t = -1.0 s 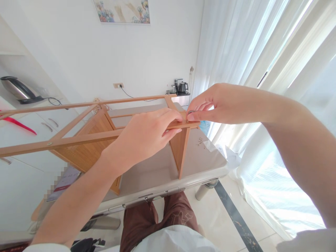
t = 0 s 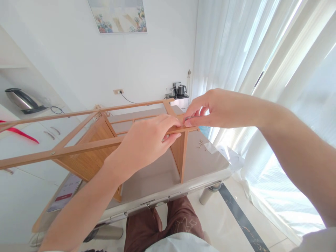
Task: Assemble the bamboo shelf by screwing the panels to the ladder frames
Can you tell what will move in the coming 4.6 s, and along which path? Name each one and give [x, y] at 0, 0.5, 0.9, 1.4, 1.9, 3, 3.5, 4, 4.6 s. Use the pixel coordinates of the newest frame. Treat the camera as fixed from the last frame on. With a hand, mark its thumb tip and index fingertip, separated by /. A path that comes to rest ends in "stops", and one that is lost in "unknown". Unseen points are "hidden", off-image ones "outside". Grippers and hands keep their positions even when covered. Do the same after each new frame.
bamboo ladder frame with two attached panels: [102, 143] [106, 141] [107, 140] [101, 141] [99, 144] [95, 143] [96, 142] [98, 142] [99, 142]
brass screw: hidden [185, 123] [185, 121] [185, 121] [185, 124] [184, 123] [183, 122] [178, 124] [183, 121]
left hand: [174, 134]/[181, 126] [183, 133]/[179, 128] [182, 132]/[178, 128] [181, 132]/[181, 127] [180, 132]/[180, 128] [183, 132]/[177, 129] [182, 131]/[178, 127] [182, 131]/[176, 129] [179, 134]/[176, 129]

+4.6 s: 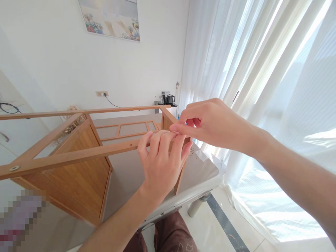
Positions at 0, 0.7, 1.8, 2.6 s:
bamboo ladder frame with two attached panels: [94, 151] [103, 148] [117, 149] [115, 149]
left hand: [185, 142]/[183, 137] [187, 141]/[185, 136] [177, 139]/[186, 136] [176, 137]/[186, 135]
right hand: [172, 126]/[186, 134] [190, 117]/[192, 125] [187, 121]/[189, 128] [190, 124]/[191, 131]

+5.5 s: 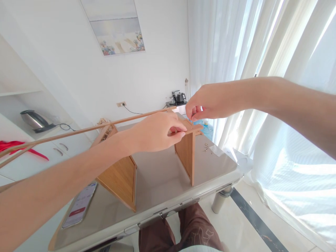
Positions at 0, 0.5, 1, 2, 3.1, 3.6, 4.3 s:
bamboo ladder frame with two attached panels: [120, 160] [119, 154] [119, 154] [119, 154] [125, 115] [162, 121] [169, 134]
silver hex key: hidden [191, 99] [194, 107] hidden hidden hidden hidden
left hand: [182, 133]/[186, 135] [191, 110]/[191, 115] [193, 113]/[191, 115] [63, 176]/[81, 165] [84, 73]/[94, 88] [163, 91]/[161, 95] [175, 111]/[173, 114]

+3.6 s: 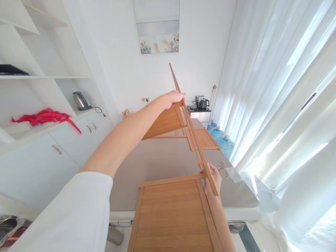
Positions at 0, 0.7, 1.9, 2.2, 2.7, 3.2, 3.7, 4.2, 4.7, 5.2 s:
bamboo ladder frame with two attached panels: [178, 126] [182, 141] [184, 150] [183, 150] [181, 153] [176, 155] [179, 154] [183, 152] [187, 151] [190, 151]
silver hex key: hidden hidden hidden hidden hidden [212, 243] [211, 211] [234, 200] [228, 193] [222, 183]
brass screw: hidden hidden hidden hidden hidden [204, 241] [202, 208] [229, 195] [219, 188] [216, 181]
left hand: [187, 97]/[185, 101] [195, 119]/[191, 122] unknown
right hand: [205, 164]/[203, 166] [197, 172]/[197, 173] [198, 178]/[197, 179] [197, 177]/[197, 179] [204, 240]/[204, 236] [207, 248]/[209, 241] [211, 207]/[213, 202] [231, 199]/[231, 197] [221, 191]/[221, 188] [218, 186]/[218, 179]

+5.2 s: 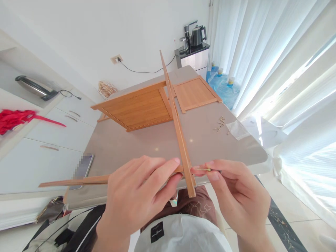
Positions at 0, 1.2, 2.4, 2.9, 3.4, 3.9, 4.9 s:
bamboo ladder frame with two attached panels: [172, 118] [166, 120] [165, 118] [163, 120] [166, 121] [167, 124] [169, 122]
silver hex key: [215, 170] [209, 171] [204, 170] [203, 170] [198, 170] [197, 173] [205, 178]
brass screw: [204, 169] [196, 170] [193, 169] [193, 169] [190, 169] stops
left hand: [170, 169]/[177, 163] [170, 173]/[177, 166] [164, 170]/[180, 164] [164, 171]/[181, 168] [167, 172]/[182, 168] [168, 170]/[184, 166] [170, 171]/[184, 165]
right hand: [208, 173]/[207, 167] [199, 174]/[195, 171] [195, 174]/[190, 170] [196, 173]/[189, 169] [202, 174]/[191, 160] [203, 186]/[196, 170] [207, 203]/[206, 192]

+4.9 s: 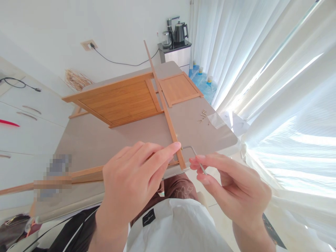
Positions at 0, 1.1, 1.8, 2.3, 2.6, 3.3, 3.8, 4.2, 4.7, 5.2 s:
silver hex key: [195, 154] [188, 141] [191, 153] [191, 144] [188, 143] [188, 153] [196, 151] [199, 151] [192, 146] [186, 145]
right hand: [197, 174]/[197, 162] [187, 133]/[179, 129] [192, 168]/[190, 156] [191, 140]/[188, 141] [182, 126]/[181, 128] [191, 166]/[186, 169] [204, 152]/[207, 154] [208, 161]/[204, 148] [200, 141]/[183, 135] [191, 140]/[181, 139]

